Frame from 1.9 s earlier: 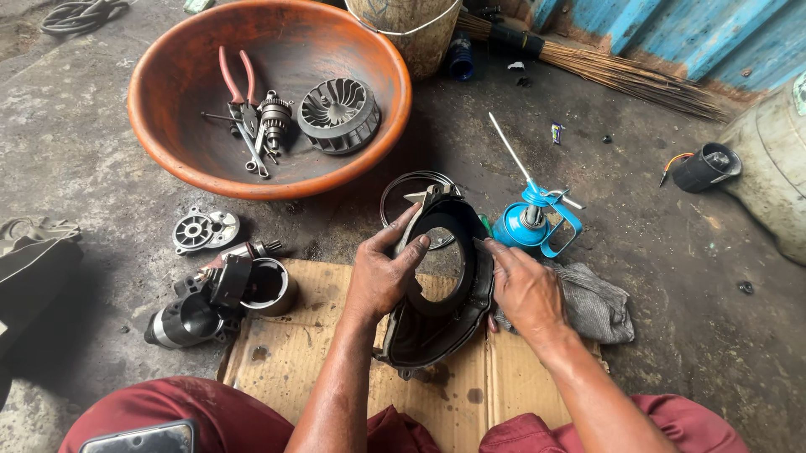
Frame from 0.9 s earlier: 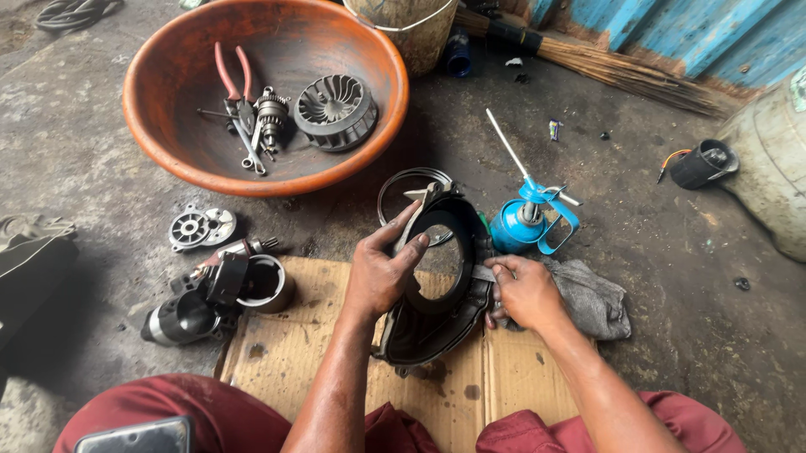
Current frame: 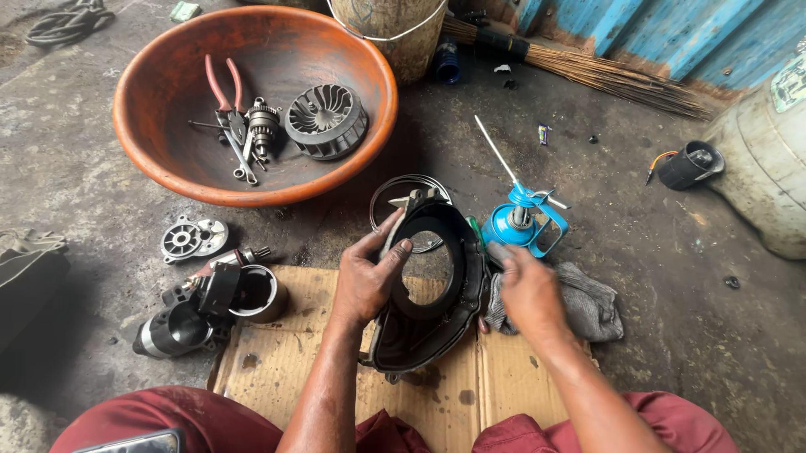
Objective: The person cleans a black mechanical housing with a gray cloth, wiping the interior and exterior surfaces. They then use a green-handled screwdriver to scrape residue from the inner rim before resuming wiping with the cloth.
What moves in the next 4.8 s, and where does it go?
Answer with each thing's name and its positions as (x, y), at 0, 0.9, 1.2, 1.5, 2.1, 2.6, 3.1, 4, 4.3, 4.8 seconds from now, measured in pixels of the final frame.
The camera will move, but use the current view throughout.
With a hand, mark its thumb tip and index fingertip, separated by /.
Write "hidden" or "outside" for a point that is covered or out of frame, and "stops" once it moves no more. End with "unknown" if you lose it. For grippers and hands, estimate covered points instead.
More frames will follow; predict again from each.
gray cloth: (577, 302) (577, 302) (577, 302) (577, 302) (577, 302) (577, 302) (577, 302) (545, 304) (548, 302) (556, 302)
small flat gray scraper: (499, 252) (468, 289) (467, 289) (465, 288) (462, 297) (464, 296) (470, 299) hidden hidden hidden
left hand: (411, 244)/(403, 210) (407, 238)/(395, 208) (404, 238)/(394, 209) (403, 236)/(391, 208) (403, 236)/(392, 206) (406, 239)/(397, 209) (410, 240)/(398, 208) (392, 235)/(384, 211) (393, 238)/(386, 216) (398, 235)/(389, 209)
right hand: (508, 260)/(507, 248) (469, 293)/(468, 279) (470, 295)/(471, 282) (465, 300)/(468, 283) (470, 295)/(465, 284) (485, 296)/(471, 287) (474, 294)/(471, 290) (511, 306)/(538, 283) (504, 310)/(523, 271) (478, 301)/(479, 284)

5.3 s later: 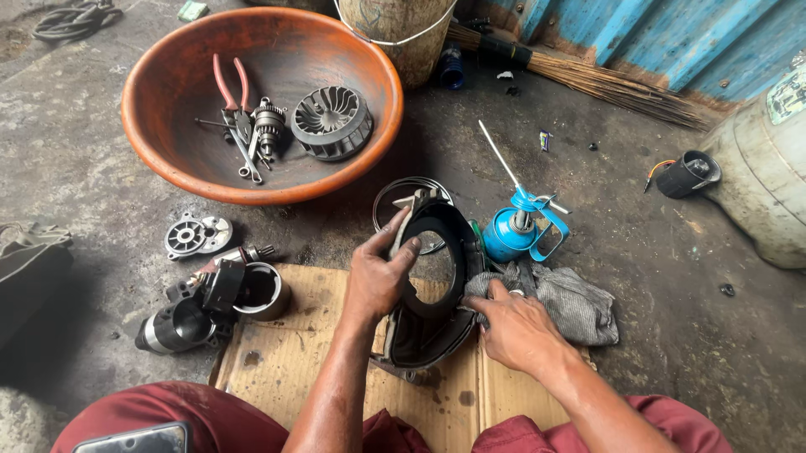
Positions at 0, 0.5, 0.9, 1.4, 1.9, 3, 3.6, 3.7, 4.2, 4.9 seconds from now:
gray cloth: (562, 303) (532, 300) (558, 301) (561, 300) (560, 299) (555, 307) (562, 311) (568, 306) (545, 305) (550, 308)
right hand: (492, 334)/(468, 298) (548, 285)/(533, 282) (476, 300)/(487, 299) (471, 308)/(471, 268) (492, 314)/(472, 249) (487, 340)/(468, 303) (498, 316)/(480, 311) (503, 307)/(492, 299) (471, 355)/(471, 321) (476, 332)/(466, 297)

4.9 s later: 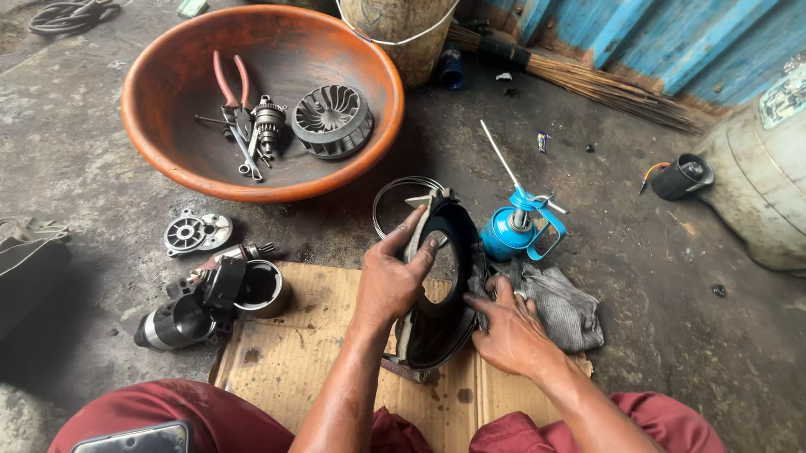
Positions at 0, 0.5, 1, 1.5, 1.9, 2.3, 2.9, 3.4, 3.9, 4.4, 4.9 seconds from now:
gray cloth: (552, 307) (523, 306) (545, 302) (550, 303) (564, 308) (540, 305) (558, 310) (537, 290) (559, 308) (553, 298) (546, 311)
right hand: (478, 332)/(467, 297) (530, 281)/(531, 273) (488, 321)/(483, 290) (490, 334)/(487, 314) (486, 294)/(497, 293) (538, 264)/(538, 264) (494, 336)/(467, 297) (524, 301)/(517, 276) (490, 333)/(469, 295) (520, 332)/(489, 285) (491, 336)/(468, 295)

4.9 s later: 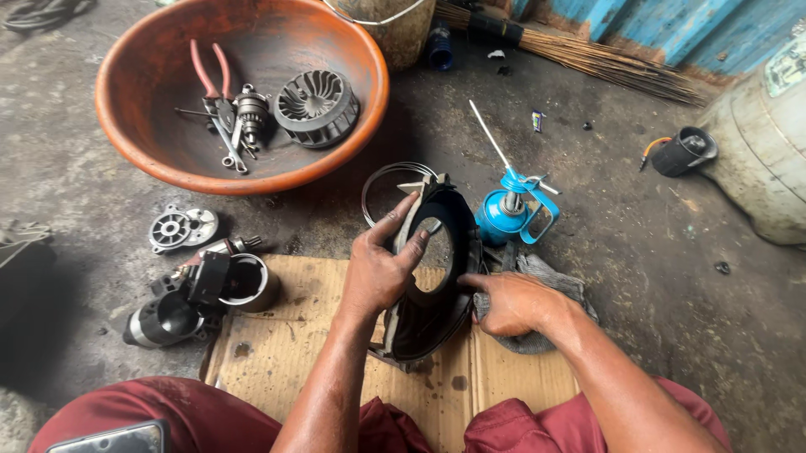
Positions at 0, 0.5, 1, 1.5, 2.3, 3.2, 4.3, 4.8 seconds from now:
gray cloth: (539, 296) (548, 309) (550, 293) (552, 295) (522, 285) (528, 289) (516, 297) (518, 296)
right hand: (481, 323)/(459, 281) (557, 297)/(561, 287) (598, 253)/(617, 272) (543, 261)/(537, 256) (486, 334)/(450, 319) (471, 319)/(454, 296) (517, 284)/(516, 281) (443, 348)/(445, 313)

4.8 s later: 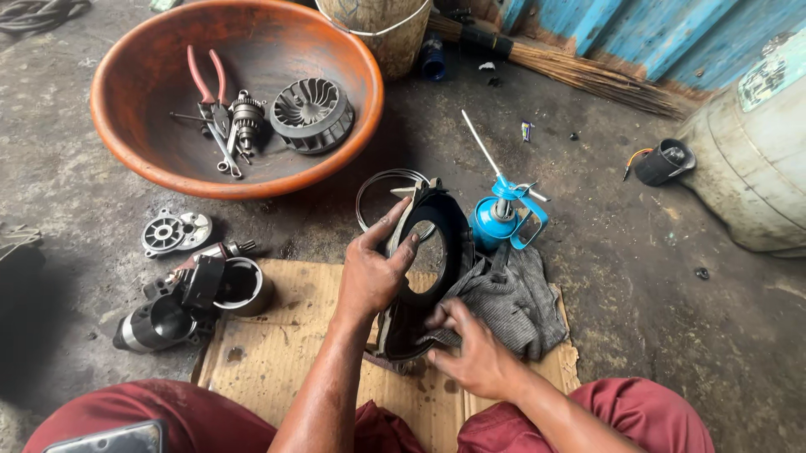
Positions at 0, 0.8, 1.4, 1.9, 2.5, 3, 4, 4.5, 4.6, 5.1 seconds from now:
black mechanical housing: (424, 274) (421, 274) (417, 279) (415, 276) (413, 209) (419, 234) (390, 285) stops
gray cloth: (506, 302) (509, 302) (502, 311) (513, 301) (523, 317) (541, 326) (568, 317) (557, 293) (528, 304) (528, 304)
green-handled screwdriver: (482, 269) (482, 269) (482, 269) (482, 269) (482, 269) (482, 269) (482, 269) (488, 249) (515, 238) (456, 309)
left hand: (416, 239)/(408, 200) (410, 239)/(400, 199) (409, 243)/(400, 199) (410, 247)/(402, 204) (437, 278)/(438, 193) (445, 302)/(478, 253) (342, 259)/(350, 255) (348, 249)/(357, 248) stops
right hand: (433, 354)/(434, 319) (445, 364)/(416, 341) (443, 354)/(414, 342) (469, 329)/(451, 318) (531, 308)/(530, 306) (511, 316)/(514, 315) (542, 281)/(542, 264) (484, 253)/(490, 250) (489, 255)/(490, 260) (435, 315)/(437, 308)

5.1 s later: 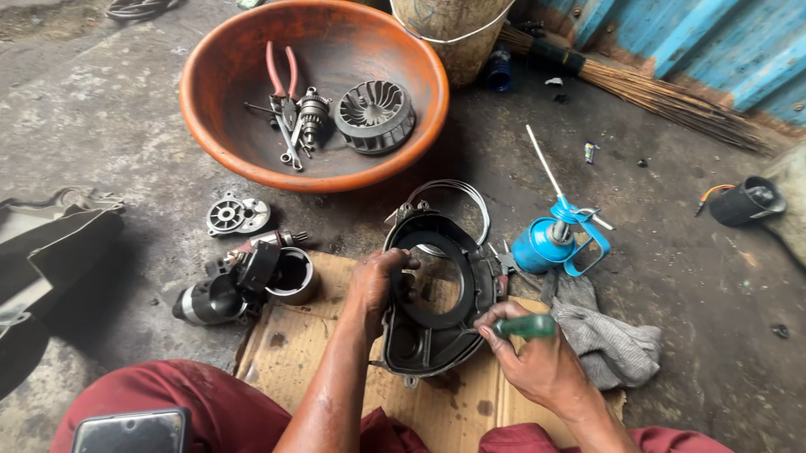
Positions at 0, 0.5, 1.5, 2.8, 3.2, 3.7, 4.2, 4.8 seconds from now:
gray cloth: (603, 333) (603, 333) (603, 333) (603, 333) (603, 333) (586, 338) (533, 358) (536, 356)
green-handled screwdriver: (506, 327) (502, 330) (655, 302) (498, 328) (486, 306) (609, 304) (576, 292) (596, 283)
right hand: (483, 330)/(486, 323) (499, 335)/(485, 330) (602, 302)/(610, 301) (465, 329)/(474, 323) (464, 324)/(468, 322) (585, 315)/(599, 311) (544, 302)/(550, 301) (573, 279)/(573, 279)

